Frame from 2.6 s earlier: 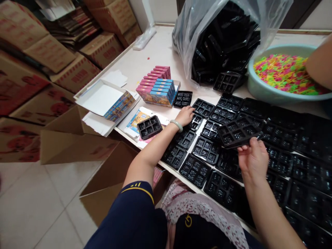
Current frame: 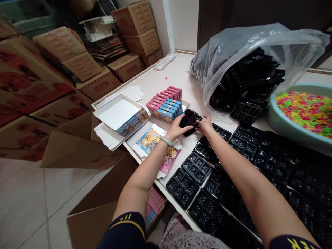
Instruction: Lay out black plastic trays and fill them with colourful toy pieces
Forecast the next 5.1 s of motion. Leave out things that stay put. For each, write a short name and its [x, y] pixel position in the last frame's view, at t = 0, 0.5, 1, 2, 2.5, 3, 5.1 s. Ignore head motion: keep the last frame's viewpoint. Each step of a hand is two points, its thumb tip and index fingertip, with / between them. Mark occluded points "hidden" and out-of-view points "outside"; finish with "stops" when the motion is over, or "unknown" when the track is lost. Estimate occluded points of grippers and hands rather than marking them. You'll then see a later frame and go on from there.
black plastic tray: [189, 122] [192, 120] [198, 112] [202, 105] stops
left hand: [192, 126]/[186, 114] [195, 134]/[190, 117] [199, 124]/[199, 115] [198, 148]/[199, 139] [192, 182]/[193, 170] [217, 180]/[220, 167] unknown

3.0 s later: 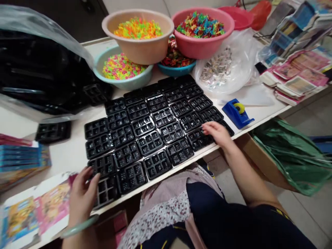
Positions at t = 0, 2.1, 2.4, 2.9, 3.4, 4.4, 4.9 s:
handful of colourful toy pieces: hidden hidden [99, 82] [110, 98] [117, 109] [131, 135] [130, 138]
yellow toy ring: hidden hidden [148, 94] [151, 105] stops
right hand: [203, 128]/[201, 128] [147, 92]/[145, 93] [148, 92]/[147, 93] [150, 103]/[148, 104] [153, 116]/[153, 116] [162, 129]/[165, 128] [162, 132]/[165, 131]

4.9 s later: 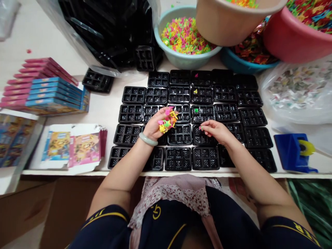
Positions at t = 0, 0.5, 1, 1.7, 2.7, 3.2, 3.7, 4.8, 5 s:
handful of colourful toy pieces: [168, 120] [165, 122] [165, 127] [199, 138] [219, 127] [208, 123] [205, 121] [204, 127] [207, 127]
yellow toy ring: hidden hidden hidden hidden [231, 124] [222, 123] stops
pink toy ring: hidden hidden hidden hidden hidden [223, 119] [221, 106] stops
yellow toy ring: hidden hidden hidden hidden [222, 140] [222, 140] [222, 140] [222, 139] [237, 136]
left hand: [171, 112]/[171, 109] [168, 114]/[168, 111] [168, 119]/[168, 116] [205, 132]/[206, 129] [226, 122]/[228, 120] [214, 117]/[216, 116] [210, 116]/[212, 115] [211, 122]/[211, 120] [214, 122]/[214, 121]
right hand: [200, 127]/[202, 126] [199, 130]/[199, 129] [202, 144]/[199, 146] [233, 149]/[228, 147] [234, 122]/[231, 121] [229, 118]/[226, 118] [223, 107]/[224, 109] [225, 139]/[225, 141] [240, 134]/[240, 136]

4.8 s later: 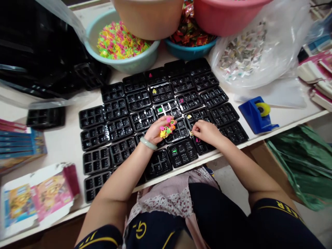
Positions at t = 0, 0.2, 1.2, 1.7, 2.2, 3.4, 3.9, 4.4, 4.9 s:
handful of colourful toy pieces: [168, 128] [170, 128] [203, 127] [206, 128] [196, 115] [185, 103] [179, 98] [178, 97] [165, 93]
yellow toy ring: [192, 132] [203, 124] [213, 112] stops
pink toy ring: hidden hidden [235, 126] [228, 131] [222, 135] stops
yellow toy ring: hidden hidden hidden hidden [203, 110] hidden [203, 97] stops
pink toy ring: hidden hidden hidden hidden hidden [191, 97] [194, 79] stops
yellow toy ring: hidden hidden hidden hidden hidden hidden hidden [182, 85] [186, 65]
left hand: [172, 121]/[172, 119] [175, 121]/[175, 119] [213, 121]/[212, 119] [213, 121]/[214, 117] [204, 105]/[202, 103] [191, 91]/[190, 88] [184, 88]/[185, 82] [184, 86]/[184, 81] [170, 81]/[167, 85]
right hand: [194, 131]/[195, 134] [205, 121]/[206, 124] [232, 127]/[229, 122] [217, 125]/[214, 122] [202, 110]/[201, 108] [191, 96]/[191, 96] [196, 78]/[193, 78] [181, 81]/[181, 84] [180, 71]/[180, 69]

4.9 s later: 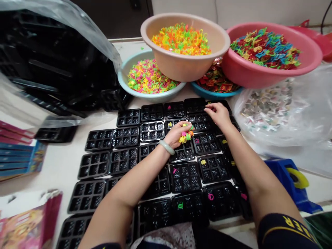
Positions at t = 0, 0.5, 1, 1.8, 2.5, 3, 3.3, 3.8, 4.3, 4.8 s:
handful of colourful toy pieces: [186, 134] [183, 134] [179, 128] [177, 134] [181, 137] [181, 136] [182, 138] [183, 139] [178, 134] [176, 133]
green toy ring: hidden [193, 120] [186, 115] [186, 121] [189, 125] [188, 125] [191, 126] [192, 129] [195, 119] [195, 120]
left hand: [195, 125]/[190, 125] [189, 122]/[187, 123] [185, 116]/[182, 118] [186, 121]/[182, 125] [189, 125]/[184, 127] [188, 123]/[184, 127] [190, 125]/[186, 129] [192, 130]/[188, 130] [186, 124]/[182, 126] [181, 121]/[179, 122]
right hand: [203, 111]/[204, 108] [193, 117]/[193, 116] [185, 113]/[185, 113] [183, 126]/[185, 120] [188, 129]/[187, 124] [188, 130]/[189, 123] [188, 130]/[188, 126] [192, 125]/[193, 131] [190, 121]/[193, 121] [182, 118]/[181, 117]

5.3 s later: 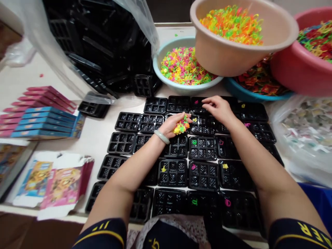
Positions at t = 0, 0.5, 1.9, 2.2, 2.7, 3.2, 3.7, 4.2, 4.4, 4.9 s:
handful of colourful toy pieces: [182, 126] [176, 133] [154, 137] [155, 144] [148, 153] [141, 167] [124, 184] [112, 189] [111, 190] [99, 205]
green toy ring: [210, 104] [221, 105] stops
yellow toy ring: hidden [181, 123] [174, 107] stops
green toy ring: hidden hidden hidden hidden [164, 148] [162, 152] [159, 156] [157, 161] stops
pink toy ring: hidden hidden hidden hidden hidden hidden [118, 186] [124, 183] [127, 180] [124, 189]
left hand: [186, 114]/[191, 117] [181, 120]/[183, 125] [158, 130]/[162, 125] [159, 137]/[165, 130] [150, 145]/[155, 140] [142, 155]/[143, 155] [128, 169]/[127, 170] [118, 177]/[116, 177] [116, 178]/[115, 178] [108, 190]/[107, 190]
right hand: [203, 106]/[202, 103] [180, 124]/[181, 122] [172, 121]/[170, 120] [160, 138]/[158, 135] [165, 143]/[164, 143] [139, 168]/[139, 166] [123, 178]/[132, 168] [129, 177]/[134, 174] [134, 173]/[136, 174] [128, 198]/[127, 199]

